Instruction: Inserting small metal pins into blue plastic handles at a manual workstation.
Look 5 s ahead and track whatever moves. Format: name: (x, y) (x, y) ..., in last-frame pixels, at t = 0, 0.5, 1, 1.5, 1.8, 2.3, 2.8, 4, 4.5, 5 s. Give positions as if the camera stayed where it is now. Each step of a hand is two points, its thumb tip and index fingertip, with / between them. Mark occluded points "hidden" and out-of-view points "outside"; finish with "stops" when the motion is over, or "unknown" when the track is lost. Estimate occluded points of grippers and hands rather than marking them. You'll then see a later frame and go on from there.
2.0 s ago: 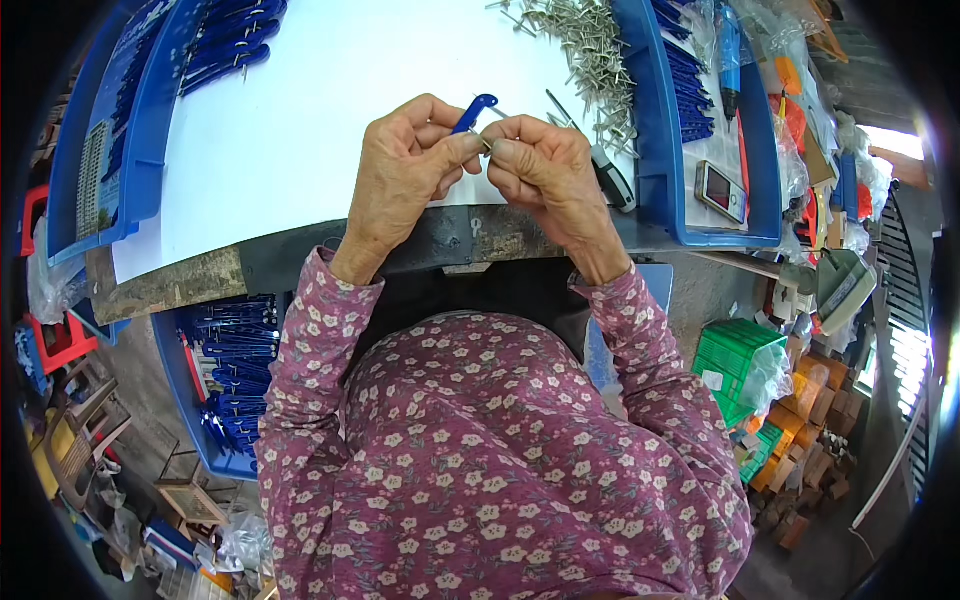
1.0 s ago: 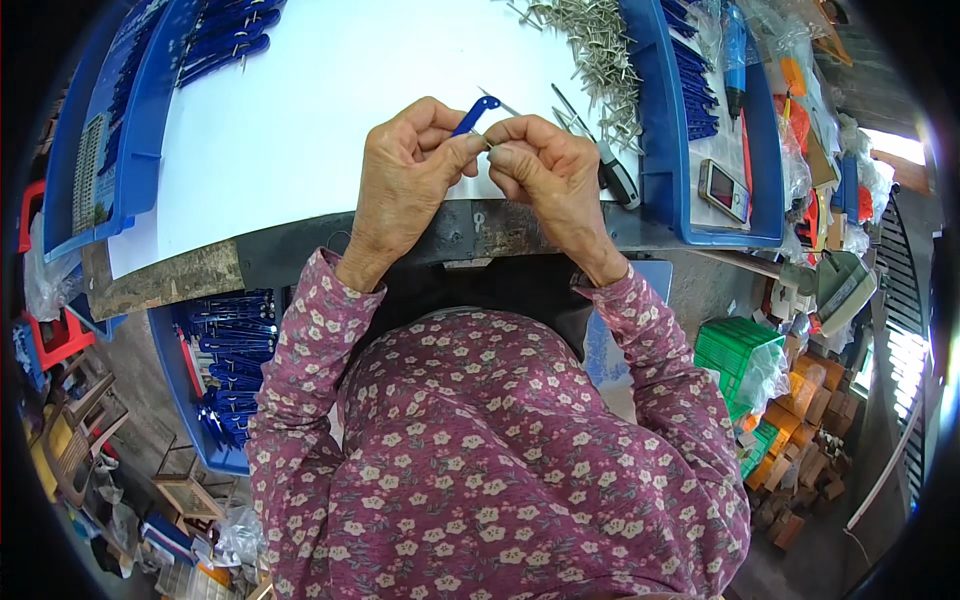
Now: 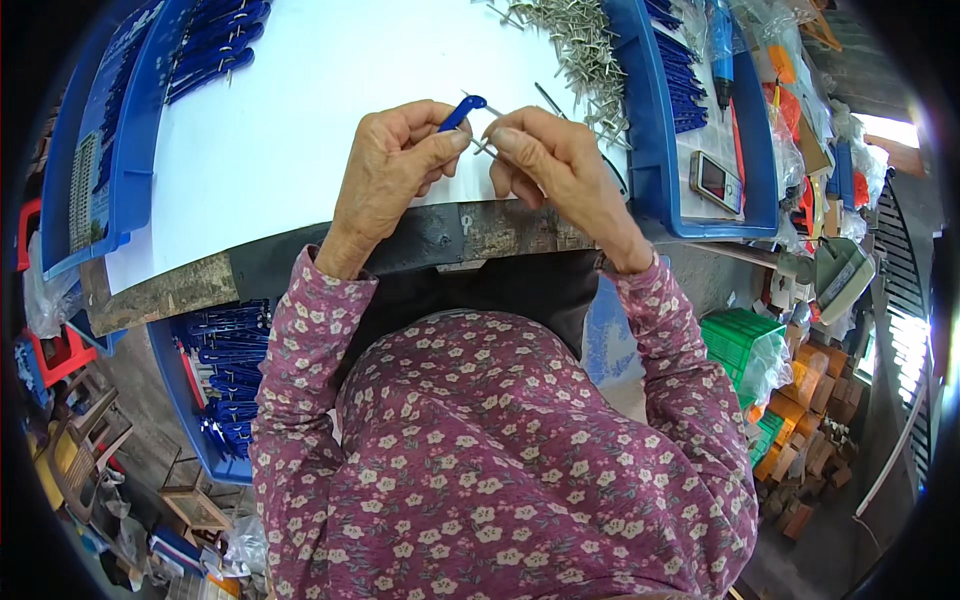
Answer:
right hand: (500, 143)/(492, 141) (503, 145)/(481, 179) (477, 165)/(480, 160) (495, 142)/(479, 171) (490, 143)/(473, 168) (472, 157)/(480, 145) (494, 142)/(472, 176) (474, 162)/(474, 150) (472, 152)/(466, 166) (500, 131)/(479, 174)

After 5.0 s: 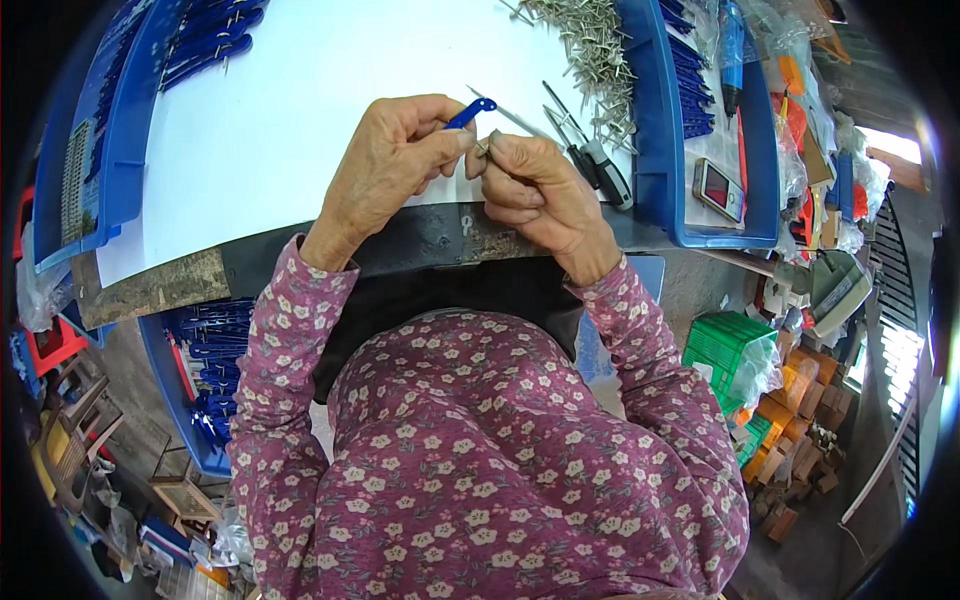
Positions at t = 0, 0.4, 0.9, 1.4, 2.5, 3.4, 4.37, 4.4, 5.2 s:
blue plastic handle: (459, 122) (461, 121) (464, 119) (467, 117) (486, 122) (495, 125) (486, 120) (486, 120) (479, 126)
small metal pin with wheel: (485, 150) (489, 148) (501, 141) (533, 125) (504, 135) (516, 143) (510, 155) (511, 157) (499, 162)
left hand: (471, 134)/(475, 135) (474, 132)/(482, 135) (474, 129)/(488, 131) (472, 126)/(497, 122) (493, 131)/(513, 127) (514, 136)/(517, 127) (500, 135)/(507, 142) (499, 135)/(507, 143) (490, 135)/(493, 151)
right hand: (504, 131)/(481, 175) (479, 159)/(491, 136) (486, 153)/(493, 121) (527, 128)/(505, 119) (523, 138)/(506, 156) (521, 152)/(507, 145) (535, 132)/(497, 171) (531, 132)/(494, 176) (513, 151)/(487, 179)

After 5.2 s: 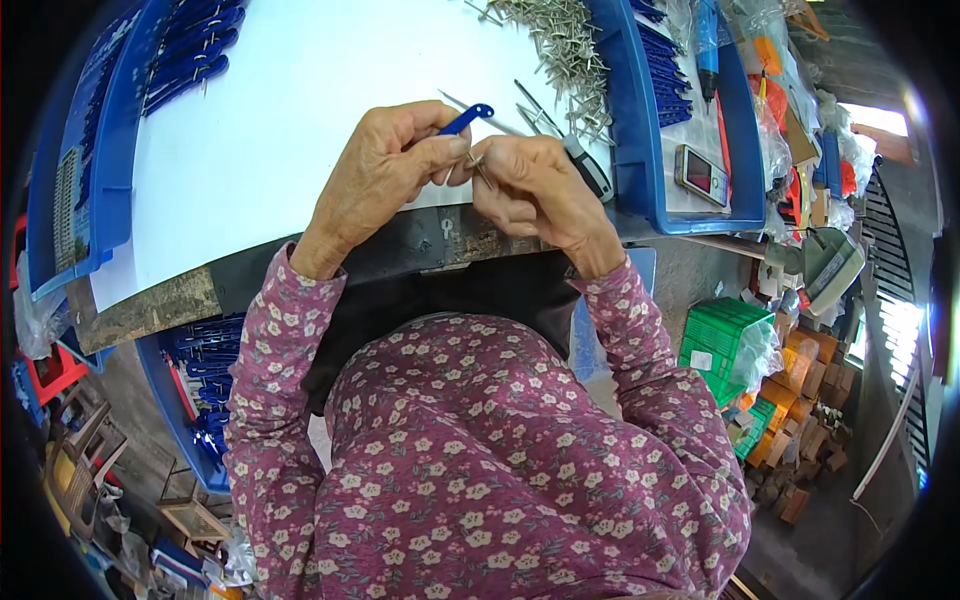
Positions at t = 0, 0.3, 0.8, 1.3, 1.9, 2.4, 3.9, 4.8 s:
small metal pin with wheel: (475, 162) (480, 165) (484, 157) (478, 159) (482, 162) (475, 154) (483, 147) (483, 122)
left hand: (463, 136)/(469, 152) (467, 143)/(472, 164) (469, 140)/(465, 158) (464, 142)/(463, 159) (469, 136)/(471, 156) (460, 132)/(463, 153) (465, 130)/(464, 129) (419, 94)/(461, 66)
right hand: (488, 151)/(465, 181) (494, 151)/(465, 186) (475, 157)/(479, 146) (495, 148)/(473, 181) (497, 140)/(466, 188) (492, 147)/(467, 185) (475, 157)/(476, 148) (485, 125)/(476, 132)

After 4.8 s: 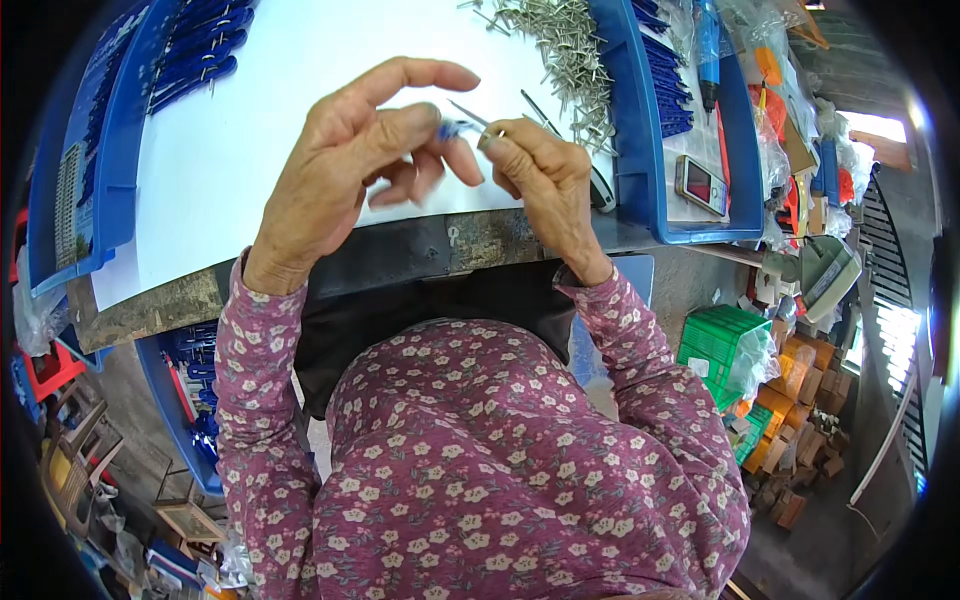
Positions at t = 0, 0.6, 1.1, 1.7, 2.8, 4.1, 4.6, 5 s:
blue plastic handle: (449, 130) (475, 126) (435, 121) (440, 107) (457, 118) (448, 147) (454, 142) (439, 163)
small metal pin with wheel: (489, 133) (529, 108) (458, 184) (456, 172) (488, 123) (481, 152) (493, 149) (467, 145)
left hand: (433, 106)/(471, 79) (459, 134)/(473, 81) (428, 51)/(447, 3) (438, 67)/(460, 14) (451, 134)/(456, 115) (444, 148)/(458, 147) (454, 144)/(465, 132) (452, 156)/(461, 146)
right hand: (492, 136)/(482, 142) (537, 116)/(506, 111) (451, 195)/(440, 191) (451, 184)/(440, 173) (488, 128)/(477, 109) (497, 154)/(472, 175) (496, 150)/(475, 159) (476, 179)/(474, 147)

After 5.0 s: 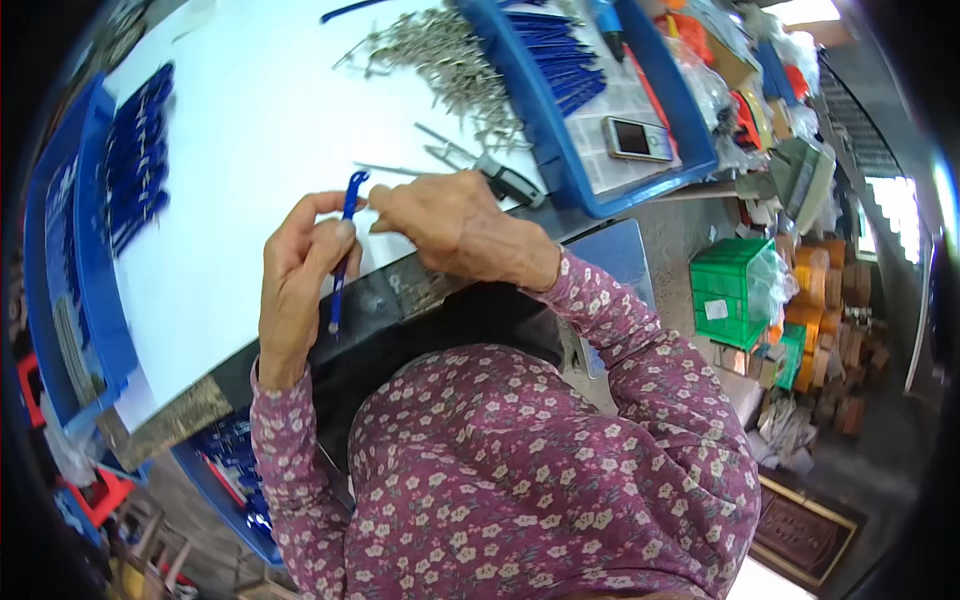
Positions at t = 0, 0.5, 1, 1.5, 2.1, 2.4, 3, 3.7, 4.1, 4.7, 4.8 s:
blue plastic handle: (345, 232) (334, 260) (350, 256) (357, 256) (355, 254) (342, 262) (334, 280) (343, 259) (344, 260) (346, 270) (346, 271)
small metal pin with wheel: (369, 202) (346, 216) (360, 222) (368, 228) (368, 216) (350, 210) (342, 219) (351, 208) (351, 209) (352, 218) (352, 219)
blue plastic handle: hidden hidden (561, 108) (557, 111) (567, 105) (609, 55) (432, 199) (399, 219) (400, 219) (400, 227) (400, 228)
left hand: (351, 223)/(361, 208) (325, 202)/(360, 191) (330, 201)/(368, 197) (343, 207)/(376, 203) (349, 212)/(379, 200) (334, 212)/(359, 200) (323, 223)/(357, 213) (344, 209)/(368, 188) (345, 211)/(368, 191) (344, 220)/(370, 200) (343, 222)/(369, 202)
right hand: (390, 228)/(374, 203) (572, 123)/(570, 114) (578, 111)/(577, 102) (578, 120)/(573, 108) (584, 120)/(572, 105) (606, 67)/(603, 53) (431, 151)/(398, 171) (405, 177)/(361, 186) (396, 182)/(365, 182) (396, 196)/(374, 188) (393, 199)/(375, 189)

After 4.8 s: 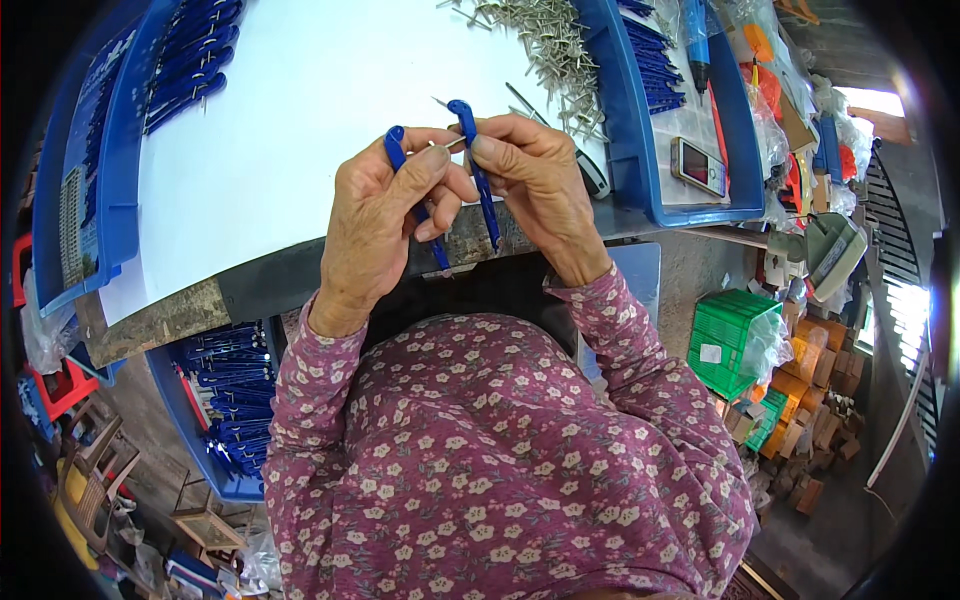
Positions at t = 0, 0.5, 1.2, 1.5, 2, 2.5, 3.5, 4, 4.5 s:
blue plastic handle: (415, 198) (414, 210) (405, 162) (424, 138) (423, 126) (418, 117) (460, 122) (494, 120) (479, 108)
small metal pin with wheel: (439, 147) (446, 156) (438, 142) (462, 128) (453, 103) hidden hidden hidden hidden
blue plastic handle: (478, 174) (486, 180) (500, 143) (515, 153) (520, 125) (518, 137) (584, 183) (545, 53) (536, 39)
left hand: (432, 146)/(459, 137) (426, 146)/(456, 148) (469, 142)/(465, 142) (489, 125)/(480, 129) (496, 99)/(499, 92) (483, 99)/(488, 102) (531, 120)/(529, 132) (528, 119)/(525, 119) (506, 106)/(496, 107)
right hand: (483, 142)/(463, 129) (482, 155)/(473, 138) (490, 143)/(491, 126) (503, 125)/(498, 122) (521, 94)/(508, 73) (515, 103)/(504, 82) (568, 135)/(547, 103) (545, 102)/(526, 94) (531, 93)/(501, 85)

